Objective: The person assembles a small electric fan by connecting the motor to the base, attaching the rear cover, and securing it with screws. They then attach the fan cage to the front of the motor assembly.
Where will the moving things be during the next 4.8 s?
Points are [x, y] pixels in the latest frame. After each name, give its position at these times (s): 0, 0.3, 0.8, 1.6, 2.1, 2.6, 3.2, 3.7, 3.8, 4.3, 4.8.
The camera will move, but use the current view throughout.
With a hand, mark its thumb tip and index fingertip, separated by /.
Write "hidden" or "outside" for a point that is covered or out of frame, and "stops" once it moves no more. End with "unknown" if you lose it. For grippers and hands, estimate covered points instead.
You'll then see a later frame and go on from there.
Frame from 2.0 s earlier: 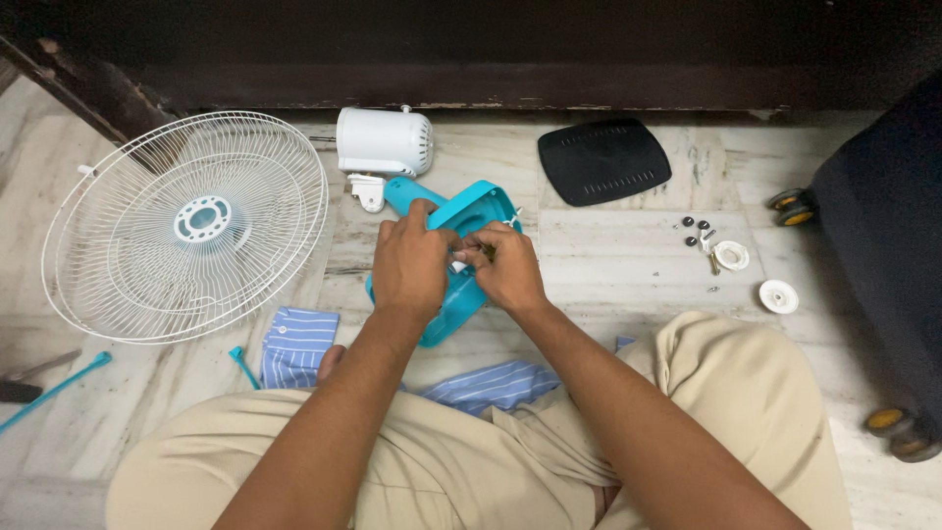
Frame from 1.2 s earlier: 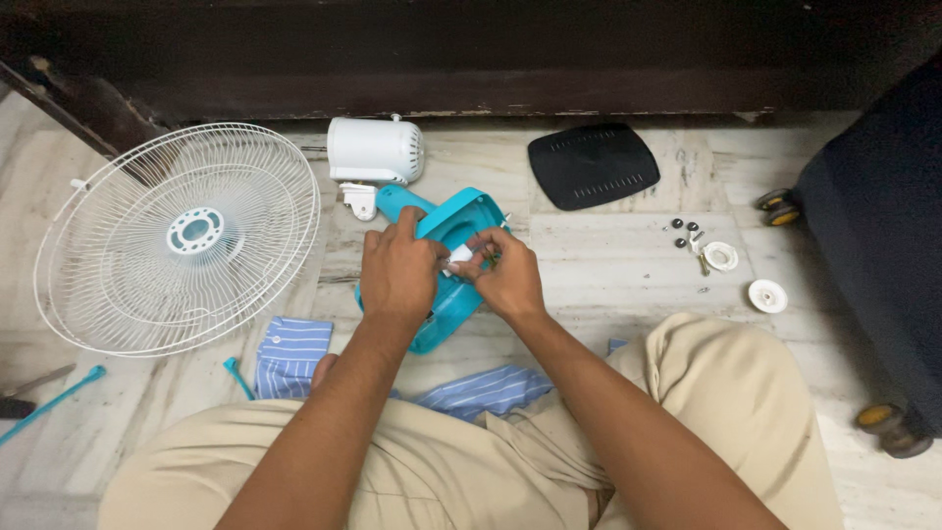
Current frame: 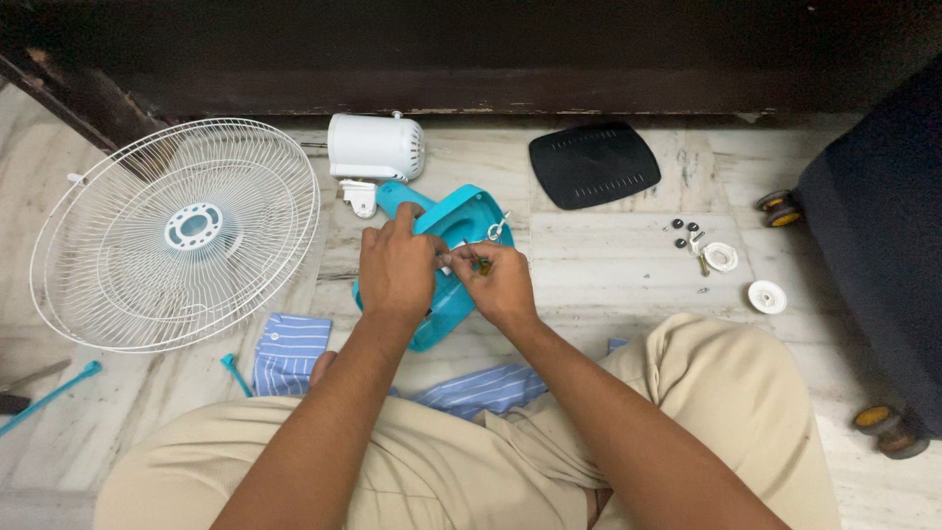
yellow-handled screwdriver: [481, 265] [478, 264] [455, 264] [478, 275] [491, 281] [493, 274] [481, 272] [471, 271] [471, 271] [472, 272] [460, 267]
right hand: [449, 261]/[452, 257] [449, 258]/[449, 253] [449, 268]/[449, 259] [450, 251]/[468, 284] [457, 259]/[466, 249] [475, 283]/[476, 256] [476, 282]/[475, 263] [474, 276]/[471, 271] [473, 274]/[470, 270] [472, 268]/[472, 267] [463, 270]/[469, 277]

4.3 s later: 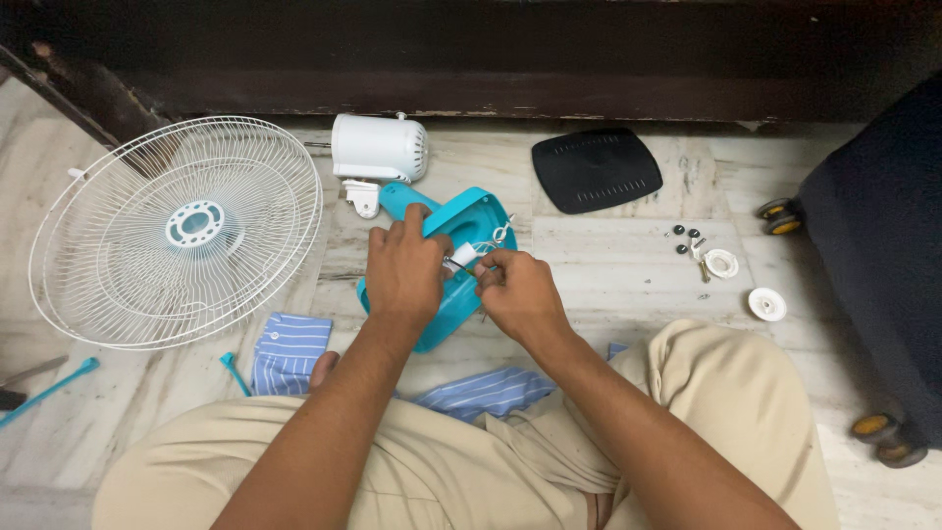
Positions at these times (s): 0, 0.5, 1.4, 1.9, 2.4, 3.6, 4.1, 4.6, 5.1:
yellow-handled screwdriver: [477, 274] [465, 269] [475, 273] [467, 272] [465, 274] [471, 272] [495, 268] [514, 265] [503, 255]
right hand: [477, 270]/[477, 269] [468, 272]/[474, 279] [461, 274]/[470, 274] [462, 271]/[470, 270] [462, 272]/[469, 275] [468, 276]/[475, 277] [480, 268]/[482, 286] [488, 277]/[513, 268] [480, 254]/[474, 261]

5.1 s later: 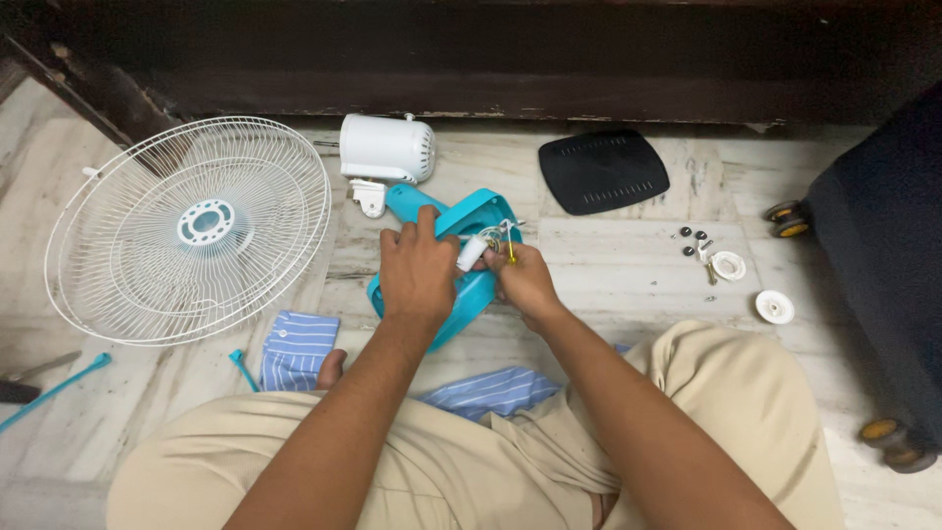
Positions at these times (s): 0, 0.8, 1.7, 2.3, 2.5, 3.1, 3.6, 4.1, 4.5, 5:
teal plastic fan base: [461, 265] [460, 266] [460, 266] [473, 270] [468, 266] [491, 252] [473, 272] [461, 227] [417, 223] [433, 212]
black vented base cover: [602, 172] [602, 172] [602, 172] [602, 172] [602, 172] [602, 172] [585, 218] [599, 241] [588, 249] [571, 246]
yellow-handled screwdriver: [511, 255] [520, 269] [480, 273] [611, 200] [658, 198] [577, 220] [591, 245] [611, 230] [630, 216] [597, 207]
left hand: [453, 267]/[449, 254] [450, 272]/[452, 258] [442, 267]/[443, 263] [464, 274]/[472, 244] [501, 287]/[511, 273] [505, 263]/[510, 226] [457, 239]/[446, 229] [390, 222]/[383, 214] [334, 252]/[348, 240] [354, 226]/[357, 226]
right hand: [487, 254]/[482, 261] [504, 270]/[504, 258] [485, 269]/[483, 274] [590, 197]/[595, 230] [638, 187]/[625, 214] [566, 212]/[578, 196] [561, 250]/[609, 244] [596, 282]/[639, 282] [612, 214]/[625, 233] [583, 207]/[586, 228]

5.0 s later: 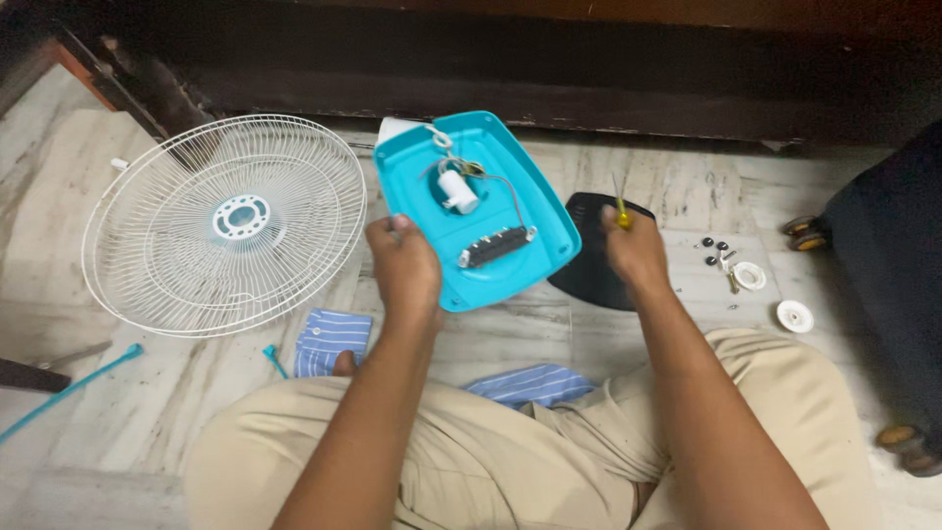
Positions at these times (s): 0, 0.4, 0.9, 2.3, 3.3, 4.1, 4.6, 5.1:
teal plastic fan base: [474, 212] [459, 208] [457, 207] [458, 203] [434, 212] [382, 172] [375, 175] [373, 177]
black vented base cover: [598, 252] [604, 253] [610, 256] [581, 263] [479, 143] [465, 197] [462, 203] [459, 204]
yellow-handled screwdriver: [623, 216] hidden hidden hidden [496, 231] [583, 219] [557, 236] [549, 235]
left hand: [401, 222]/[400, 222] [378, 209]/[395, 217] [370, 200]/[410, 207] [366, 198]/[395, 209] [367, 195]/[413, 204] [389, 191]/[421, 204] stops
right hand: [610, 216]/[610, 236] [586, 286]/[628, 284] [589, 294]/[666, 277] [581, 305]/[633, 282] [493, 204]/[487, 190] [556, 182]/[562, 149] [531, 212]/[540, 182] [529, 211]/[538, 178]

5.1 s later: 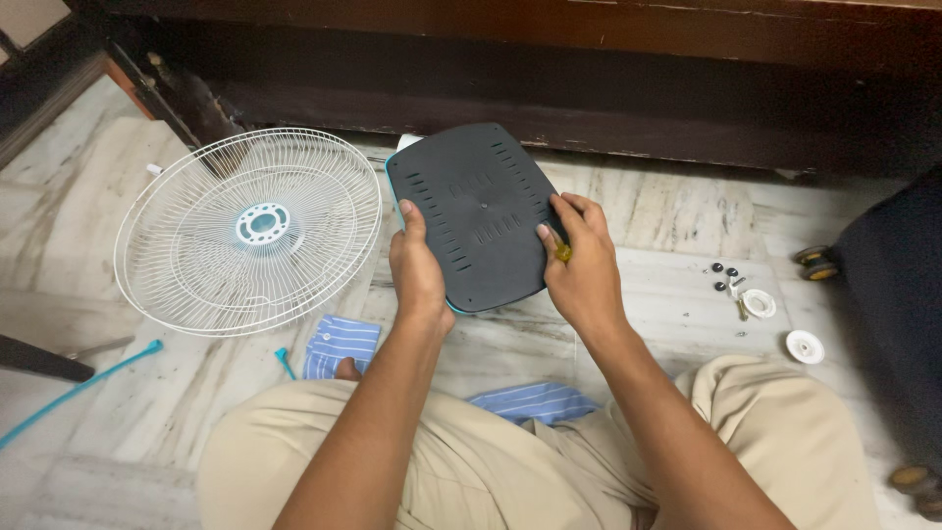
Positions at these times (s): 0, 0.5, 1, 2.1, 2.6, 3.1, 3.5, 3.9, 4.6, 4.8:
teal plastic fan base: [393, 188] [397, 205] hidden hidden [468, 309] [454, 313] [454, 311] [454, 310] [466, 314] [468, 313]
yellow-handled screwdriver: [561, 250] [551, 257] [562, 254] [594, 248] [684, 243] [714, 254] [733, 261] [717, 268] [680, 245] [643, 246]
black rubber foot with screw: [720, 286] [720, 286] [720, 286] [720, 286] [720, 286] [720, 286] [720, 286] [714, 271] [661, 239] [626, 230]
left hand: [404, 203]/[435, 217] [423, 206]/[435, 216] [419, 211]/[431, 218] [442, 210]/[444, 220] [432, 212]/[441, 213] [418, 208]/[429, 217] [422, 206]/[434, 215] [422, 204]/[438, 212] [434, 206]/[446, 221] [441, 205]/[449, 221]
right hand: [542, 226]/[552, 195] [535, 232]/[545, 201] [541, 230]/[554, 200] [559, 229]/[541, 244] [651, 249]/[652, 246] [748, 269]/[768, 273] [726, 286]/[727, 274] [715, 285]/[719, 276] [644, 249]/[657, 249] [601, 247]/[613, 238]

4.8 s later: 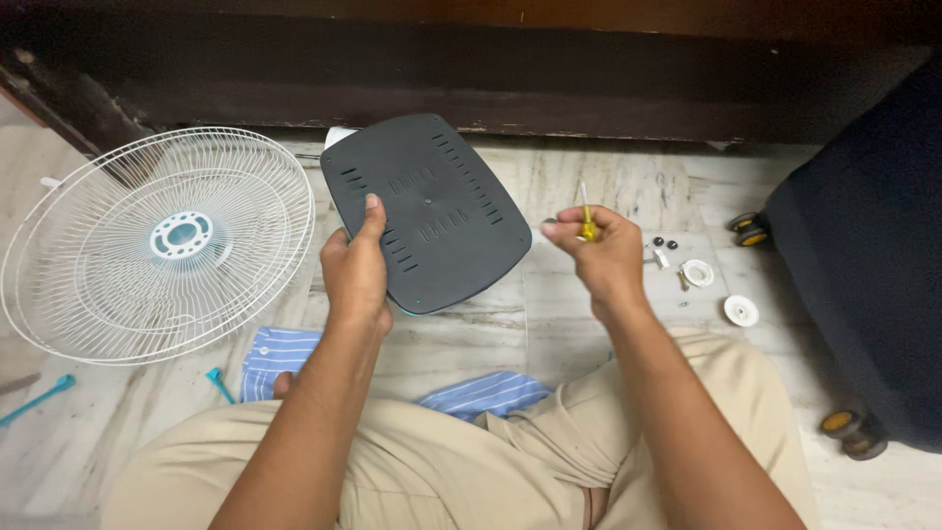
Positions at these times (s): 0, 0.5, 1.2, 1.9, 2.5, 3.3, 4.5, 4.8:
teal plastic fan base: [414, 312] [410, 308] [401, 298] [404, 300] [417, 298] [421, 288] [437, 300] [434, 286]
black vented base cover: [427, 212] [425, 206] [423, 202] [419, 201] [415, 198] [413, 194] [436, 205] [416, 190]
yellow-handled screwdriver: [587, 228] [456, 279] [433, 310] [457, 311] [549, 234] [513, 207] [546, 184] [494, 182]
black rubber foot with screw: [549, 222] [497, 247] [390, 299] [394, 302] [417, 286] [407, 278] [448, 290] [429, 273]
left hand: [373, 199]/[386, 214] [372, 196]/[385, 209] [367, 196]/[383, 209] [360, 193]/[381, 209] [355, 195]/[347, 204] [382, 203]/[373, 173] [405, 219]/[384, 196] [393, 204]/[373, 183]
right hand: [546, 232]/[558, 222] [440, 279]/[423, 260] [452, 300]/[416, 296] [452, 304]/[414, 279] [518, 225]/[523, 196] [510, 228]/[530, 153] [538, 176]/[556, 88] [498, 181]/[507, 95]

